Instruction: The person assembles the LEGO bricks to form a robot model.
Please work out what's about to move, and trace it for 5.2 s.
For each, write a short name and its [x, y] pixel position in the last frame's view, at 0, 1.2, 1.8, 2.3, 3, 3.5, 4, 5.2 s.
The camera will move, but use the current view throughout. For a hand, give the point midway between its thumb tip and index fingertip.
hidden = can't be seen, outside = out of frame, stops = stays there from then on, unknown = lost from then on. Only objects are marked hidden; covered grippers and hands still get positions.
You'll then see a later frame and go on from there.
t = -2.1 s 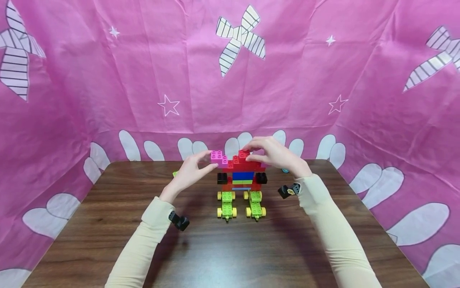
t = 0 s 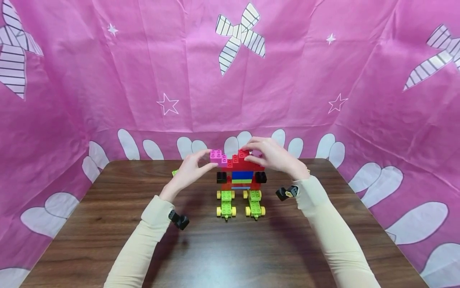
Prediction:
left hand: [220, 159] [220, 159] [220, 160] [220, 160] [220, 159] [210, 161] [187, 166] [177, 182]

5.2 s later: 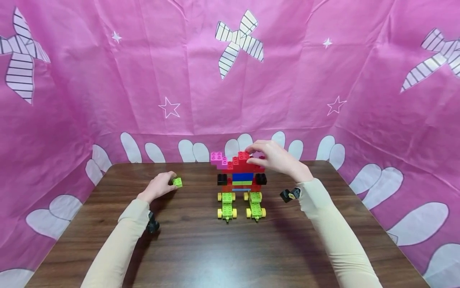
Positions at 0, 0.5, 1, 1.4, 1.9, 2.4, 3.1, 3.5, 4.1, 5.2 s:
small lime green square brick: [178, 182] [176, 184] [176, 184] [178, 181] [181, 173] [193, 163] [222, 151] [236, 151] [243, 153] [245, 152]
left hand: [179, 183] [177, 186] [176, 186] [178, 183] [181, 176] [193, 164] [224, 152] [238, 152] [245, 153] [246, 152]

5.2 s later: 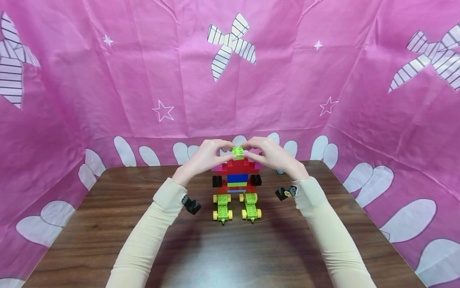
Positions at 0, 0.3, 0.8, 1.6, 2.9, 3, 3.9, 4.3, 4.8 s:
lime green car base with blue wheels: [281, 171] [281, 171] [281, 171] [281, 171] [281, 171] [281, 171] [284, 168] [285, 172] [288, 184]
left hand: [240, 153] [240, 153] [241, 153] [241, 154] [217, 159] [216, 160] [213, 162] stops
right hand: [246, 154] [246, 154] [246, 155] [245, 155] [273, 145] [279, 145] [293, 171] [295, 174] [296, 184]

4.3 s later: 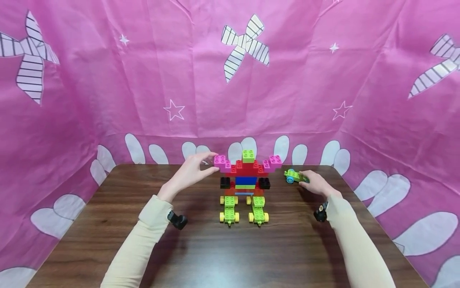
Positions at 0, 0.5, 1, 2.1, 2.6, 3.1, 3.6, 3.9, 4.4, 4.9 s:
lime green car base with blue wheels: [297, 177] [299, 189] [302, 192] [310, 183] [316, 169] [309, 153] [290, 144] [278, 144] [260, 147] [253, 150]
right hand: [305, 178] [306, 189] [309, 191] [320, 184] [326, 170] [318, 155] [298, 146] [284, 144] [266, 147] [258, 150]

